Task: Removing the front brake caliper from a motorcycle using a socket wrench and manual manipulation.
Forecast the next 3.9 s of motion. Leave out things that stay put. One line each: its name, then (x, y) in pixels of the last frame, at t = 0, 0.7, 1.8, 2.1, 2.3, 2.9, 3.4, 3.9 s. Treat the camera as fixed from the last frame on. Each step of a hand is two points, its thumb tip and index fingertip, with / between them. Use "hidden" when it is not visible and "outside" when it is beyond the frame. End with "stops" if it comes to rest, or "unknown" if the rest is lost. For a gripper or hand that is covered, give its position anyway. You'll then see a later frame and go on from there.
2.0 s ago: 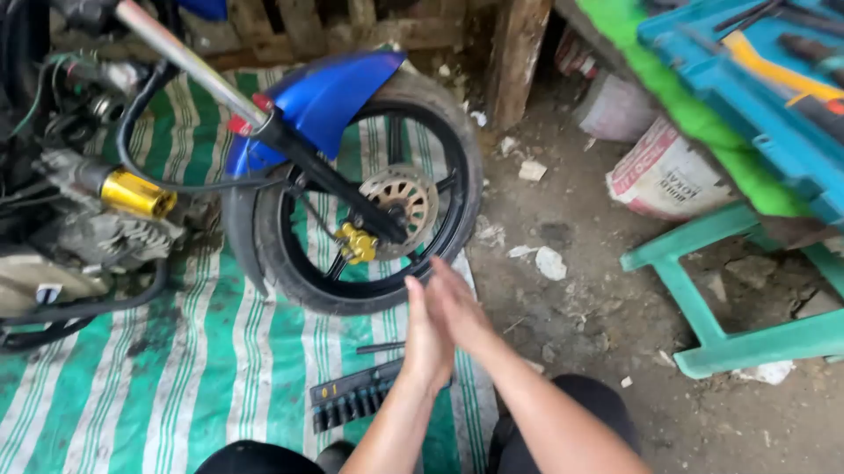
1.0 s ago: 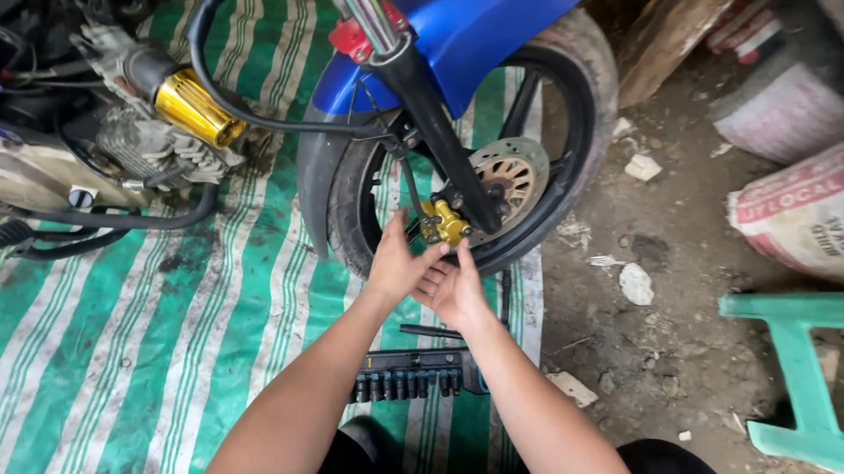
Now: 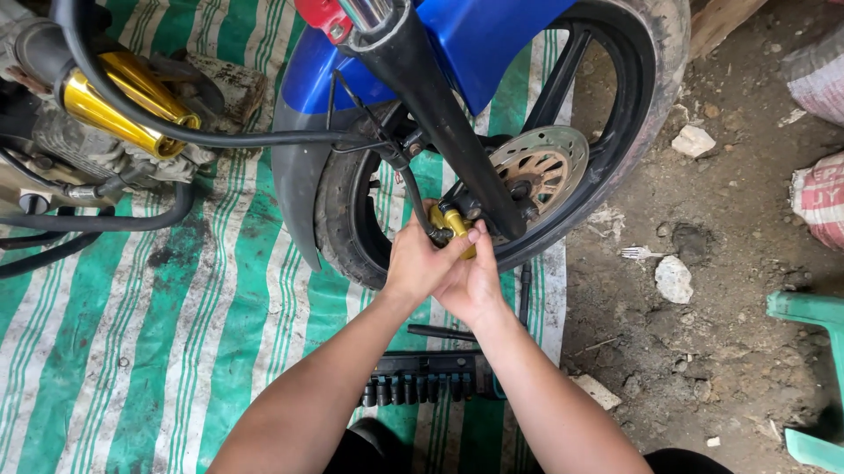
gold brake caliper: (452, 226) (456, 226) (462, 230) (456, 228) (456, 232) (469, 213) stops
left hand: (479, 238)/(444, 207) (479, 241)/(446, 211) (478, 237)/(447, 208) (475, 236)/(443, 210) (478, 243)/(443, 216) (439, 305)/(450, 288) (453, 353)/(445, 317) (459, 400)/(455, 354)
right hand: (486, 214)/(438, 226) (491, 211)/(445, 228) (495, 214)/(444, 238) (486, 213)/(449, 242) (482, 218)/(446, 245) (492, 329)/(493, 315) (476, 351)/(479, 328) (477, 346)/(475, 326)

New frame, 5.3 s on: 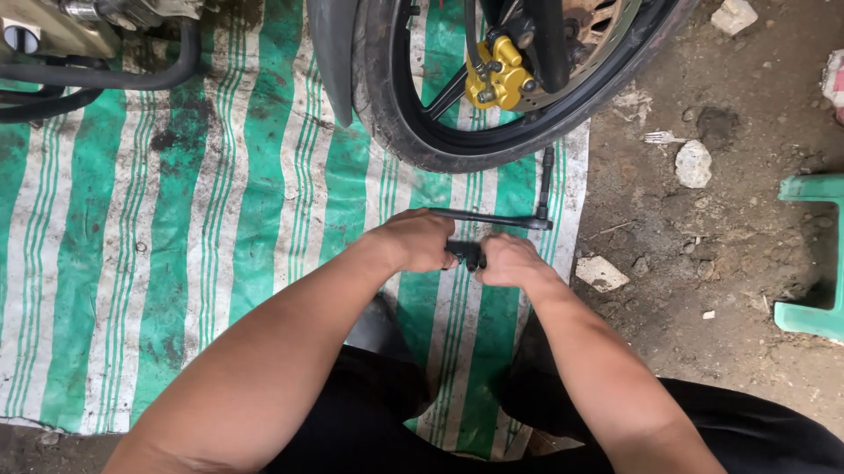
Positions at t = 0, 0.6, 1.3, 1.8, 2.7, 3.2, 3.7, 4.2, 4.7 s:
black socket holder rail with sockets: (462, 254) (444, 270) (422, 270) (420, 266) (430, 255) (433, 269) stops
black ratchet wrench: (491, 220) (491, 220) (491, 220) (491, 220) (499, 229) (500, 225) (508, 231) (518, 239) (511, 240)
black socket extension bar: (546, 180) (546, 180) (546, 180) (546, 180) (554, 190) (551, 192) (542, 199) (534, 217) (534, 217)
black socket with yellow band: hidden hidden hidden (487, 258) hidden hidden hidden hidden (547, 173)
left hand: (454, 263)/(451, 231) (461, 289)/(470, 250) (461, 287)/(458, 274) (461, 283)/(459, 270) (501, 266)/(480, 239) (527, 246)/(522, 216) (529, 240)/(514, 233) (528, 233)/(518, 232) (505, 182)/(521, 192)
right hand: (479, 276)/(487, 264) (480, 274)/(482, 266) (475, 291)/(484, 285) (475, 261)/(481, 254) (534, 226)/(552, 241) (550, 205)/(550, 228) (532, 210)/(538, 231) (554, 215)/(553, 206) (569, 171)/(575, 158)

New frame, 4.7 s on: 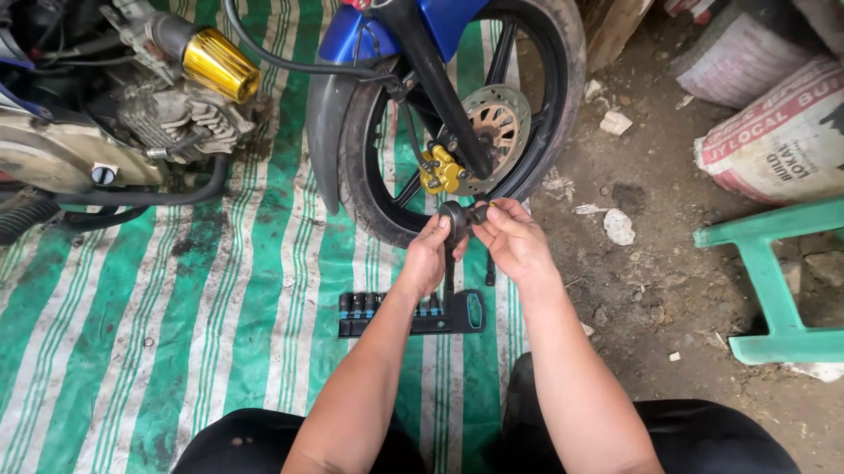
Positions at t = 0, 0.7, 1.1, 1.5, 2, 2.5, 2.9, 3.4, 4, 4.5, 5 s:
black ratchet wrench: (451, 244) (474, 246) (453, 215) (448, 170) (440, 162) (439, 165) (434, 165) (400, 160) (399, 156) (413, 158) (409, 172)
black socket with yellow band: (479, 212) (497, 209) (474, 159) (451, 111) (425, 101) (429, 97) (430, 96) (429, 115) hidden hidden (427, 108)
left hand: (447, 215)/(459, 221) (469, 214)/(484, 217) (467, 222)/(454, 183) (442, 211)/(443, 208) (441, 196)/(448, 191) (437, 199)/(442, 194) (427, 201)/(434, 197) (374, 186)/(371, 163) (377, 197)/(367, 164) (362, 176)/(333, 158) (391, 190)/(375, 169)
right hand: (493, 208)/(495, 200) (499, 215)/(504, 193) (468, 196)/(480, 175) (453, 131)/(471, 107) (429, 121)/(443, 91) (442, 114)/(453, 92) (443, 105)/(451, 91) (453, 94)/(449, 105) (446, 100)/(449, 103) (436, 102)/(447, 99) (428, 116)/(444, 105)

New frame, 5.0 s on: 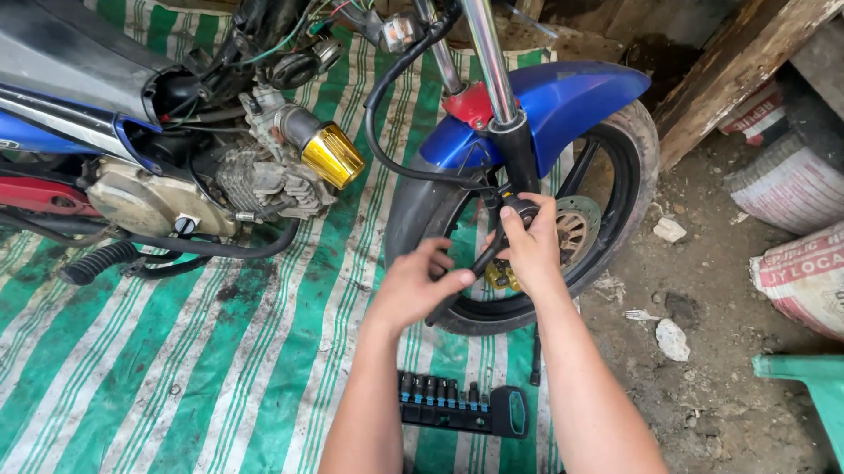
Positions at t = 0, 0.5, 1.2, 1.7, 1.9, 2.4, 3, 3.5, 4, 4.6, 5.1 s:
black ratchet wrench: (483, 259) (515, 278) (522, 214) (503, 243) (513, 261) (544, 275) (550, 324) (556, 313) (514, 328) (520, 381) (520, 381)
black socket with yellow band: (509, 200) (507, 199) (508, 193) (522, 201) (528, 204) (544, 212) (524, 271) (529, 258) (502, 263) (502, 227) (514, 220)
left hand: (471, 281)/(450, 252) (512, 320)/(503, 306) (507, 194)/(511, 213) (509, 190)/(499, 205) (511, 183)/(503, 202) (499, 218)/(510, 232) (523, 256)/(524, 262) (531, 245)/(531, 248) (502, 246)/(499, 247) (492, 225)/(496, 214) (501, 220)/(499, 210)
right hand: (511, 209)/(524, 199) (503, 221)/(519, 195) (506, 225)/(525, 185) (502, 199)/(524, 199) (501, 218)/(526, 195) (541, 230)/(559, 211) (554, 275)/(543, 254) (560, 263)/(552, 239) (503, 328)/(499, 310) (499, 310)/(487, 313) (518, 222)/(523, 214)

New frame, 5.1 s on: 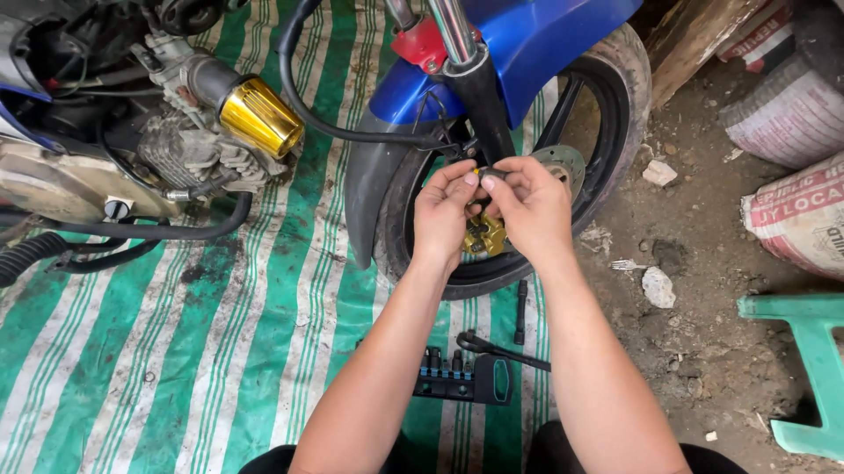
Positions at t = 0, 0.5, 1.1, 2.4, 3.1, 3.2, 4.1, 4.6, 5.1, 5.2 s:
black socket with yellow band: (487, 178) (478, 148) (485, 162) stops
left hand: (473, 179)/(471, 167) (452, 191)/(427, 168) (464, 170)/(458, 145) (468, 166)/(468, 160) (468, 168)/(468, 164) (468, 167)/(469, 163) (468, 169)/(469, 166) (468, 170)/(472, 173) stops
right hand: (491, 181)/(496, 170) (479, 158)/(485, 139) (479, 173)/(491, 154) (478, 179)/(492, 164) (480, 179)/(490, 173) (479, 181)/(489, 165) (482, 179)/(493, 169) (481, 182)/(495, 170) (473, 189)/(491, 165) (483, 181)/(495, 175)

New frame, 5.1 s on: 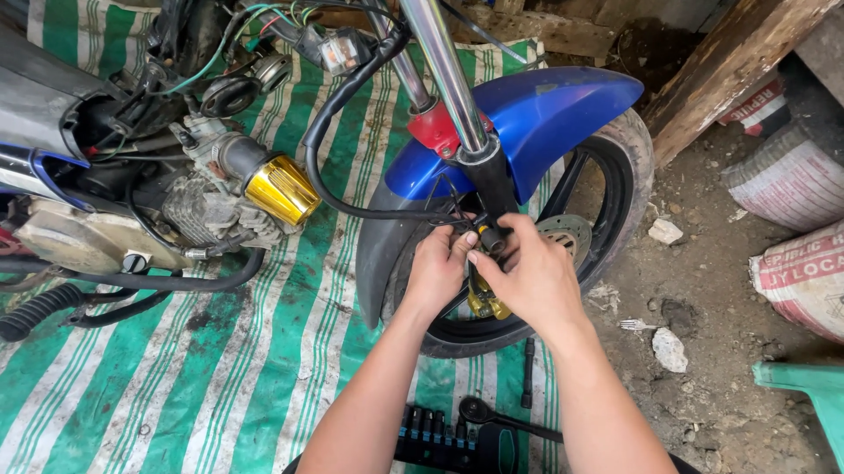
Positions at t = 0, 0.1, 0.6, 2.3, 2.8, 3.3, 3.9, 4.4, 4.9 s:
right hand: (479, 256)/(497, 232) (489, 249)/(501, 242) (487, 250)/(501, 237) (495, 250)/(492, 233) (489, 248)/(486, 232) (484, 251)/(484, 229) (482, 251)/(502, 233) (479, 250)/(491, 233) (484, 247)/(479, 230)

